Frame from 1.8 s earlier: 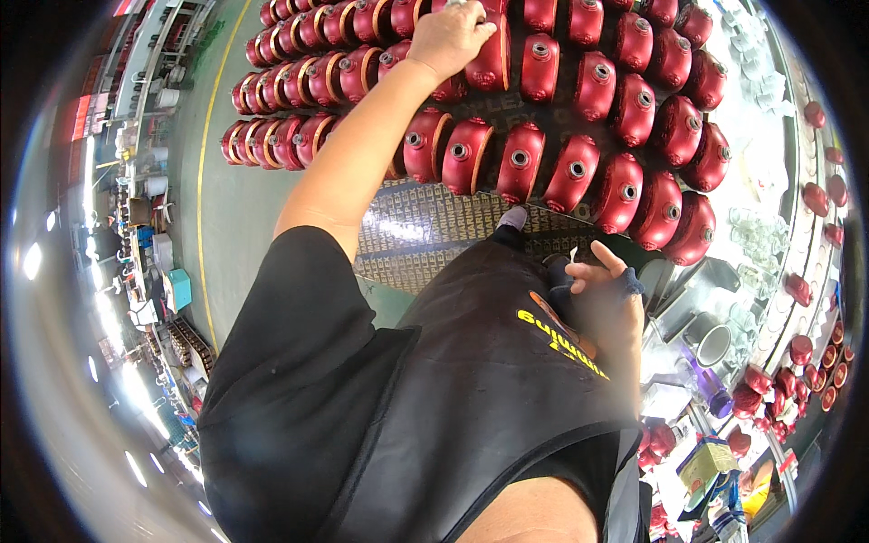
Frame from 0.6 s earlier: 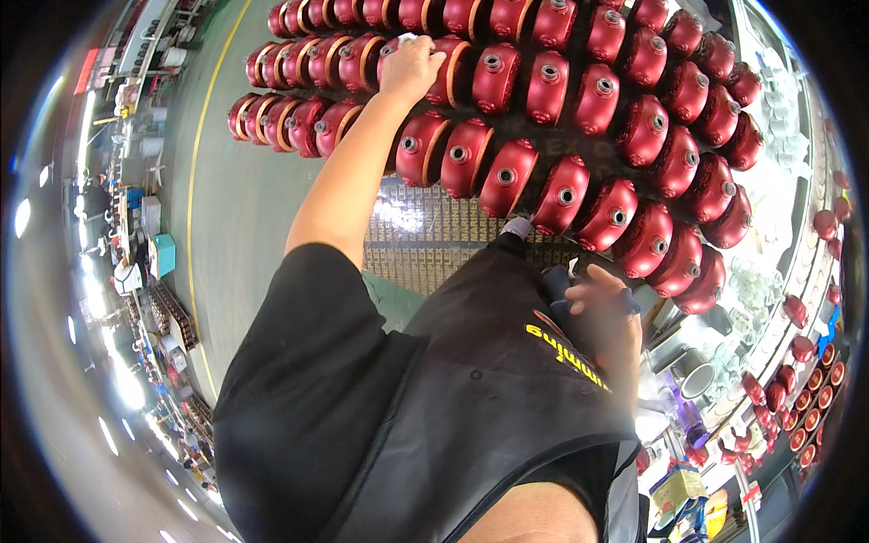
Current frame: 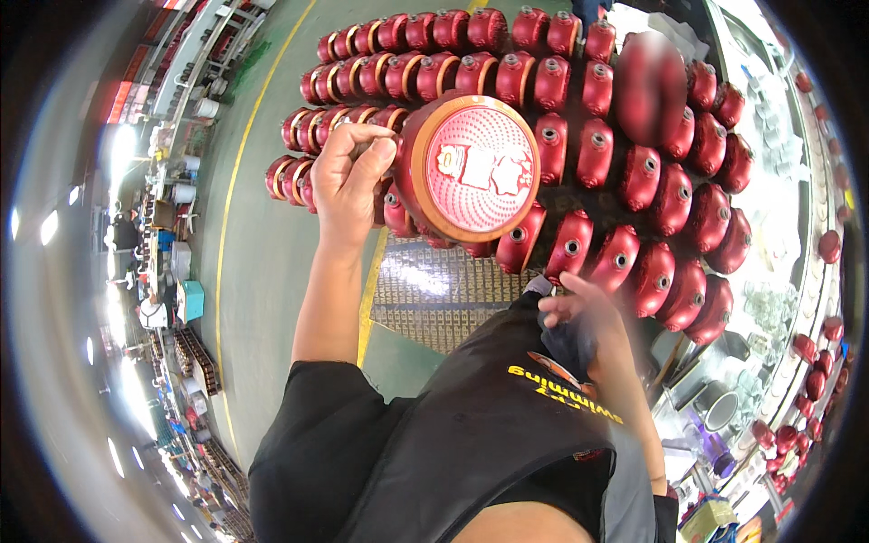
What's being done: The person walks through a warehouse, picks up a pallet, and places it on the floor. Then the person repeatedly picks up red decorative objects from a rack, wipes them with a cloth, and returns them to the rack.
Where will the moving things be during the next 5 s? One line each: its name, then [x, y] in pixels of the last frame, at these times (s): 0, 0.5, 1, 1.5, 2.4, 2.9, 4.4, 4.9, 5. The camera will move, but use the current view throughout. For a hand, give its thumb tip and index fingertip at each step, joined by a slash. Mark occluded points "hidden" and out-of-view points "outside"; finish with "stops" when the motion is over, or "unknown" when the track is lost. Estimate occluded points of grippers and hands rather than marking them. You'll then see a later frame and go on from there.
red round bottle with gold rim: [468, 168] [447, 148] [450, 131] [456, 139] stops
red round bottle with gold rim: [482, 222] [482, 222] [482, 222] [482, 222] [482, 221] [447, 235] [474, 226] [471, 219] [471, 219]
dark blue cloth: [570, 333] [581, 332] [588, 341] [588, 338] [592, 347] [589, 350] [574, 341] [567, 334] [566, 334]
small white wipe: hidden hidden hidden hidden [455, 196] [361, 215] [454, 195] [412, 192] [397, 200]
left hand: [386, 142]/[387, 135] [392, 107]/[390, 103] [444, 102]/[432, 101] [456, 122]/[446, 119] [487, 220]/[476, 208] [413, 232]/[403, 224] [484, 220]/[476, 207] [445, 209]/[433, 199] [434, 212]/[421, 207]
right hand: [598, 310]/[563, 278] [618, 308]/[582, 278] [635, 329]/[602, 297] [632, 325]/[602, 298] [629, 333]/[598, 307] [613, 341]/[581, 315] [604, 327]/[576, 298] [593, 321]/[566, 297] [590, 322]/[563, 298]

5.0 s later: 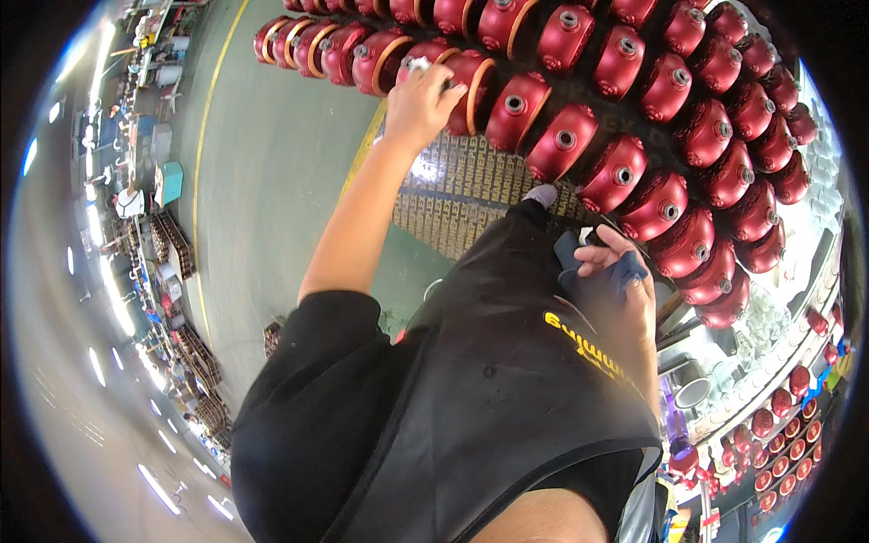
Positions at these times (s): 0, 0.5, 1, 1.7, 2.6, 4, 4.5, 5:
red round bottle with gold rim: [464, 92] [451, 140] [516, 194] [475, 168] [470, 94] stops
red round bottle with gold rim: [424, 64] [424, 64] [424, 64] [424, 64] [424, 64] [428, 160] [462, 193] [394, 77]
dark blue cloth: [599, 276] [563, 258] [573, 235] [555, 255] [583, 259] [517, 238] [542, 217] [562, 257]
small white wipe: [418, 65] [306, 99] [373, 130] [327, 116] [432, 65] [285, 125] [323, 150] [341, 58]
left hand: [463, 88]/[446, 78] [362, 127]/[357, 109] [445, 188]/[424, 155] [404, 148]/[391, 133] [468, 91]/[460, 73] [332, 148]/[329, 137] [379, 178]/[368, 165] [388, 67]/[373, 62]
right hand: [635, 273]/[601, 231] [580, 239]/[544, 196] [577, 213]/[570, 171] [578, 250]/[562, 185] [606, 268]/[593, 216] [523, 229]/[508, 162] [543, 196]/[527, 172] [578, 235]/[550, 216]

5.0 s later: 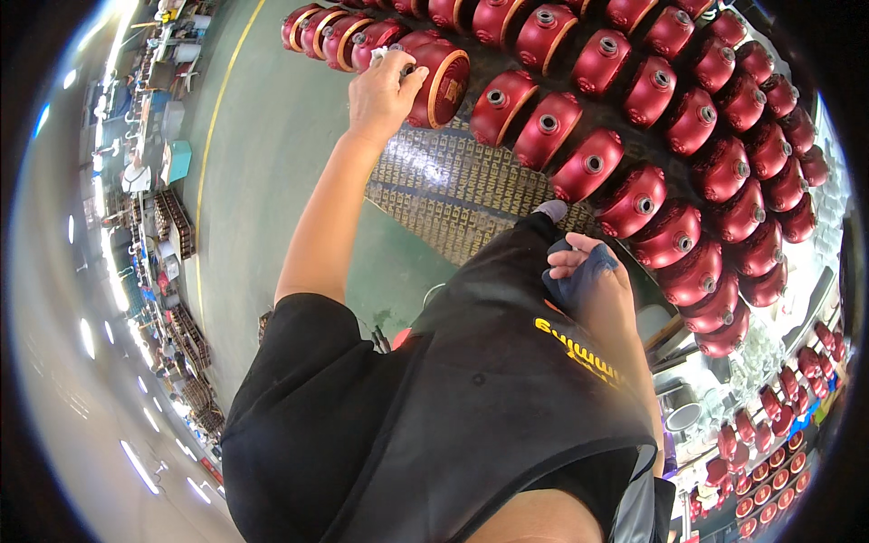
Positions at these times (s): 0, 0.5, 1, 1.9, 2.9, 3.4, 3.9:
red round bottle with gold rim: [433, 81] [455, 75] [473, 69] hidden hidden hidden hidden
red round bottle with gold rim: hidden outside outside outside [789, 264] [730, 326] [719, 321]
dark blue cloth: [580, 278] [598, 287] [623, 298] [634, 330] [719, 347] [707, 360] [699, 361]
small white wipe: [379, 54] [402, 57] outside hidden hidden [798, 288] [791, 281]
left hand: [426, 70]/[410, 63] [443, 72]/[431, 64] outside outside [836, 211]/[829, 201] [771, 330]/[780, 315] [766, 325]/[774, 311]
right hand: [598, 259]/[571, 237] [617, 273]/[599, 248] [641, 319]/[622, 278] [650, 349]/[631, 321] [743, 372]/[747, 307] [719, 358]/[726, 337] [714, 359]/[717, 333]

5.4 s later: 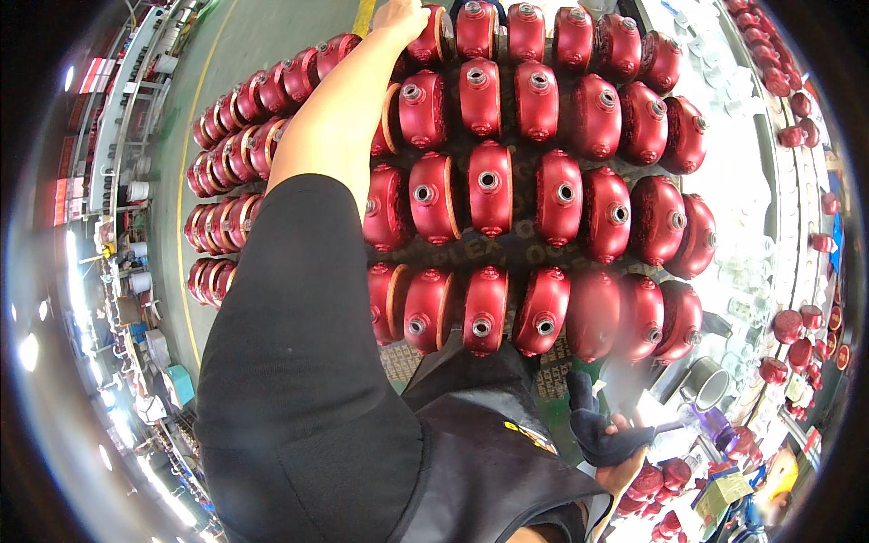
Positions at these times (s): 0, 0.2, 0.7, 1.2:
red round bottle with gold rim: [477, 31] [477, 31] [471, 22] [612, 89]
dark blue cloth: [602, 432] [598, 428] [596, 436] [627, 440]
left hand: [426, 10]/[413, 7] [457, 7]/outside outside outside
right hand: [652, 435]/[636, 411] [651, 433]/[633, 408] [644, 444]/[628, 416] [664, 451]/[651, 401]

